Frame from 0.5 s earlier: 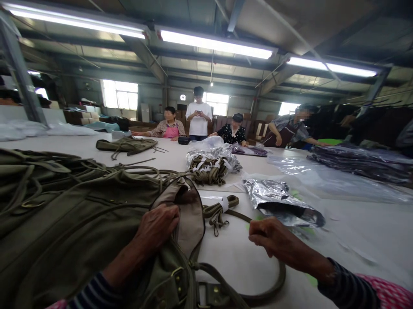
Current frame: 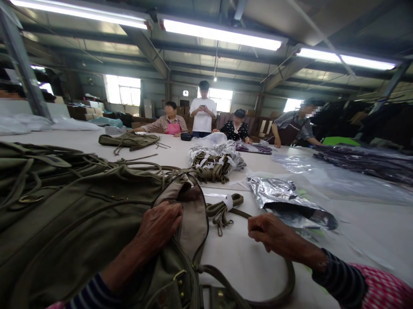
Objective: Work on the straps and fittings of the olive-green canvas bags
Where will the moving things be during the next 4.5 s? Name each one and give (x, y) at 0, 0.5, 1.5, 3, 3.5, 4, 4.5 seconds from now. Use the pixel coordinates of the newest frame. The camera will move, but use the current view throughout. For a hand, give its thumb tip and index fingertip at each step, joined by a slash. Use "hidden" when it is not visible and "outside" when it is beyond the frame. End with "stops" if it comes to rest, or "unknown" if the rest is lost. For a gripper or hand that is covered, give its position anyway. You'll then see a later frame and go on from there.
olive-green canvas bag: (113, 236) (114, 233) (114, 234) (106, 238) (99, 250) (112, 237) (137, 195)
right hand: (251, 233)/(258, 241) (252, 234)/(250, 239) (249, 221)/(250, 228) (224, 221)/(225, 225) (196, 226)/(198, 230) (192, 224)/(193, 228) (180, 227)/(183, 225)

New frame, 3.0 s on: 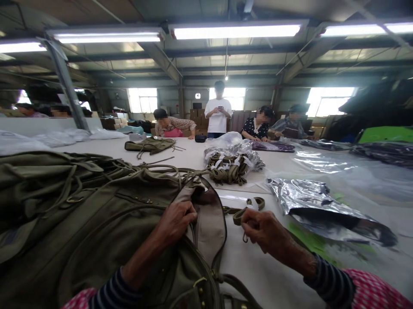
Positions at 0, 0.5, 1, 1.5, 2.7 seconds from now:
olive-green canvas bag: (132, 236) (127, 248) (137, 236) (157, 197) (134, 224)
left hand: (194, 214)/(194, 221) (193, 214)/(193, 220) (196, 216)/(195, 221) (195, 214)/(196, 215) (197, 224)/(199, 232)
right hand: (244, 227)/(246, 232) (214, 230)/(216, 235) (210, 228)/(211, 232) (198, 230)/(201, 228) (208, 222)/(206, 225)

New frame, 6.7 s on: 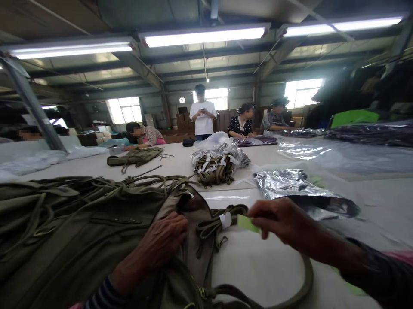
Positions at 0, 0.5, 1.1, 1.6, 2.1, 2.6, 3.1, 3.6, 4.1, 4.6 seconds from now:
olive-green canvas bag: (113, 245) (121, 238) (120, 241) (115, 250) (109, 253) (111, 262) (112, 258) (109, 258) (111, 261) (109, 263)
small light-green tag: (248, 224) (191, 227) hidden hidden hidden hidden hidden hidden hidden hidden
left hand: (186, 231)/(182, 240) (185, 231)/(185, 239) (178, 235)/(180, 239) (182, 225)/(183, 230) (186, 224)/(184, 228) (189, 225)/(189, 225) (196, 217)/(191, 220) (193, 216)/(194, 220) (195, 218)/(196, 223) (194, 220)/(195, 225)
right hand: (252, 221)/(250, 225) (188, 222)/(188, 221) (187, 223)/(182, 222) (216, 223)/(213, 224) (225, 244)/(228, 252) (212, 237)/(214, 243) (194, 218)/(198, 218) (199, 211)/(204, 216) (198, 213)/(202, 218) (194, 218)/(198, 222)

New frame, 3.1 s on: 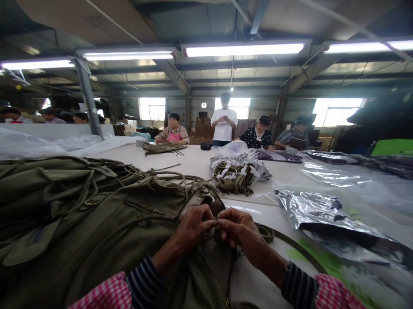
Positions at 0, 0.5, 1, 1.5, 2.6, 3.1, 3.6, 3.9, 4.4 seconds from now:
olive-green canvas bag: (142, 240) (140, 240) (140, 243) (140, 244) (138, 241) (138, 243) (141, 235) (138, 227) (141, 225)
bundled olive strap with white band: (258, 232) (258, 232) (258, 232) (258, 232) (258, 232) (258, 232) (267, 236) (252, 256) hidden
left hand: (217, 222)/(212, 223) (216, 220)/(216, 224) (218, 222)/(218, 227) (218, 223)/(217, 229) (208, 271)/(208, 275) (214, 304)/(196, 291) (186, 234)/(193, 247) (203, 210)/(201, 224) (208, 201)/(217, 203)
right hand: (219, 222)/(220, 223) (223, 216)/(226, 223) (222, 218)/(224, 224) (218, 221)/(220, 227) (226, 203)/(225, 202) (232, 192)/(232, 191) (233, 215)/(228, 206) (211, 229)/(209, 228) (206, 223)/(200, 219)

